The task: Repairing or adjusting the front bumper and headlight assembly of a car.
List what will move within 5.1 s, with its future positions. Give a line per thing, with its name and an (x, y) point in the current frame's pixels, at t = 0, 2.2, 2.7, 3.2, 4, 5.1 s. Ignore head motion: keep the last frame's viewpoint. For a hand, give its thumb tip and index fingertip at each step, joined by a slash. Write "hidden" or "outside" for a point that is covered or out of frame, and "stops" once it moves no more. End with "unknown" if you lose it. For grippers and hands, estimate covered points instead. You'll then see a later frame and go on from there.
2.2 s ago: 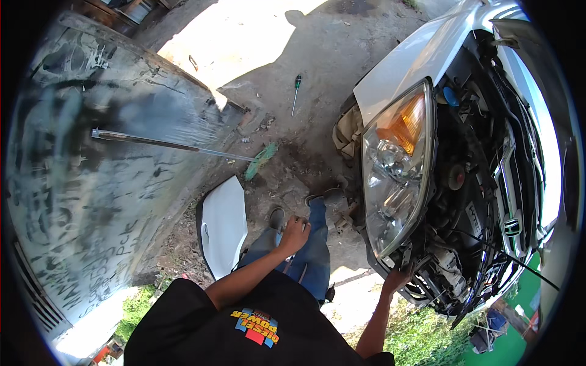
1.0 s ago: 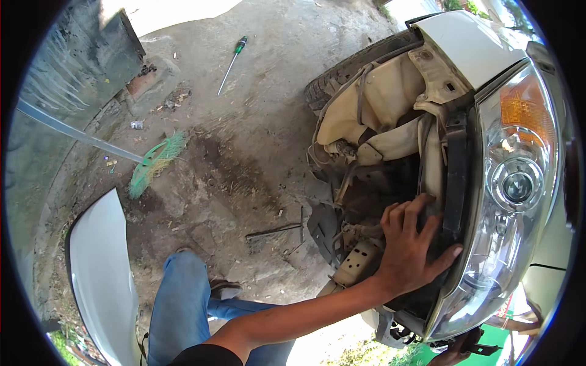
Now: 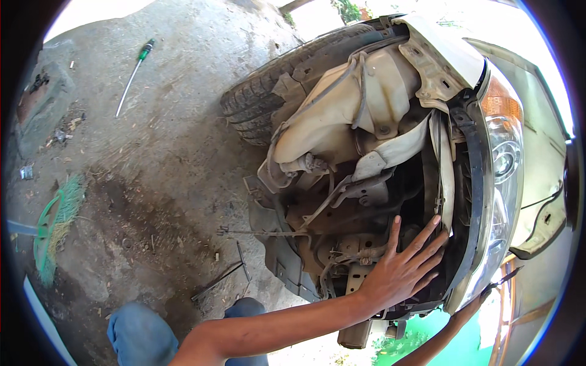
black metal bracket: (497, 284) hidden hidden hidden hidden (486, 277)
left hand: (434, 278)/(439, 253) (385, 254)/(396, 236) (396, 236)/(409, 204) (425, 291)/(413, 262) (411, 300)/(392, 277) (412, 295)/(388, 278)

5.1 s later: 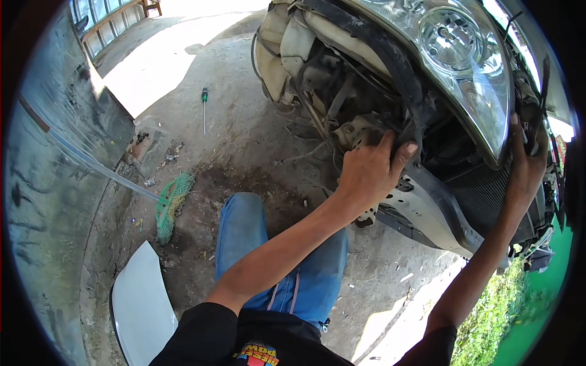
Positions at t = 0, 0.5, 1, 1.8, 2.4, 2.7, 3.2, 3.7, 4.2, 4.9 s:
black metal bracket: (541, 108) (543, 168) (537, 197) (513, 167) (510, 152) (508, 150) (512, 156) (427, 201) (427, 189) (409, 186)
left hand: (413, 148)/(391, 144) (429, 162)/(407, 150) (422, 171)/(407, 156) (317, 43)/(324, 34) outside unknown
right hand: (518, 120)/(532, 119) (525, 177)/(524, 179) (525, 190)/(523, 193) (502, 173)/(497, 170) (495, 165)/(486, 162) (489, 165)/(487, 165) (489, 173)/(486, 174) (401, 203)/(407, 195) (397, 186)/(394, 192) (387, 191)/(391, 193)

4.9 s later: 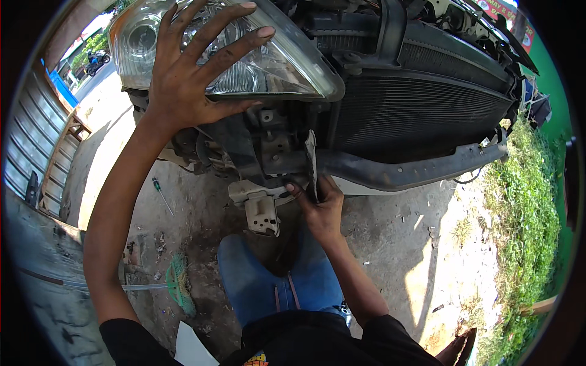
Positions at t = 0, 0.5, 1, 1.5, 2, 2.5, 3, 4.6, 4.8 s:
black metal bracket: (312, 167) (312, 179) (364, 229) (352, 285) (352, 284) (353, 286) hidden (353, 276) (353, 276)
left hand: (253, 95)/(272, 32) (259, 97)/(270, 32) (242, 178)/(228, 163) (264, 178)/(254, 165) (267, 175)/(255, 169) (269, 177)/(257, 168) (278, 179)/(266, 170) (235, 218)/(221, 202) (234, 223)/(216, 206)
right hand: (290, 187)/(301, 184) (294, 186)/(301, 176) (349, 233)/(350, 225) (349, 293)/(355, 288) (349, 291)/(354, 286) (351, 290)/(352, 286) (360, 286)/(359, 283) (212, 126)/(227, 134) (216, 120)/(226, 140)

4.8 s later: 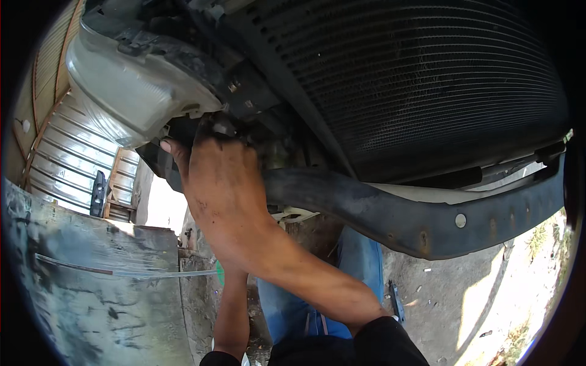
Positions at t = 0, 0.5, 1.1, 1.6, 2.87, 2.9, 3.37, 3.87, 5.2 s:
left hand: (246, 238)/(234, 214) (250, 235)/(246, 223) (254, 223)/(247, 208) (268, 212)/(267, 207) (273, 193)/(267, 181) (272, 193)/(265, 181) (271, 196)/(266, 183) (231, 194)/(256, 187) (230, 181)/(230, 144)
right hand: (169, 144)/(196, 159) (169, 136)/(191, 159) (172, 136)/(207, 157) (178, 126)/(218, 142) (85, 59)/(95, 2) (95, 58)/(98, 6) unknown

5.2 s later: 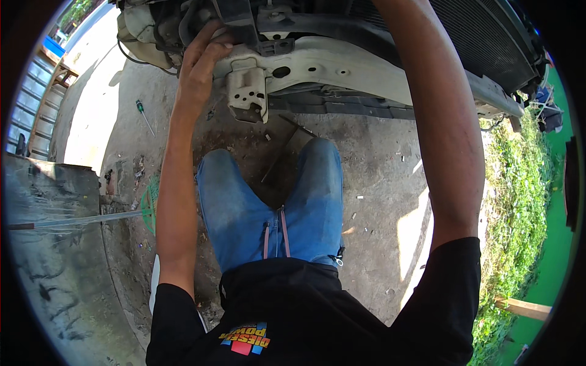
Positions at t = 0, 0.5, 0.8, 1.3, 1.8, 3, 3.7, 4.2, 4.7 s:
left hand: (220, 41)/(221, 19) (246, 52)/(251, 20) (254, 51)/(254, 33) (265, 47)/(268, 19) (263, 45)/(268, 24) (257, 47)/(260, 39) (243, 44)/(247, 46) (209, 53)/(210, 42) (212, 33)/(213, 32)

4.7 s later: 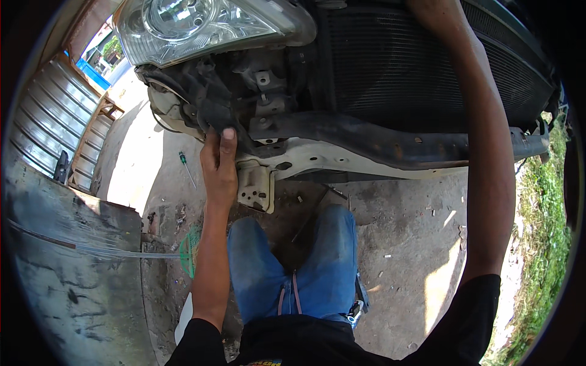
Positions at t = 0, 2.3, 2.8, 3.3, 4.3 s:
left hand: (219, 134)/(226, 122) (224, 115)/(239, 125) (225, 114)/(241, 125) (226, 113)/(243, 123) (234, 113)/(250, 119)

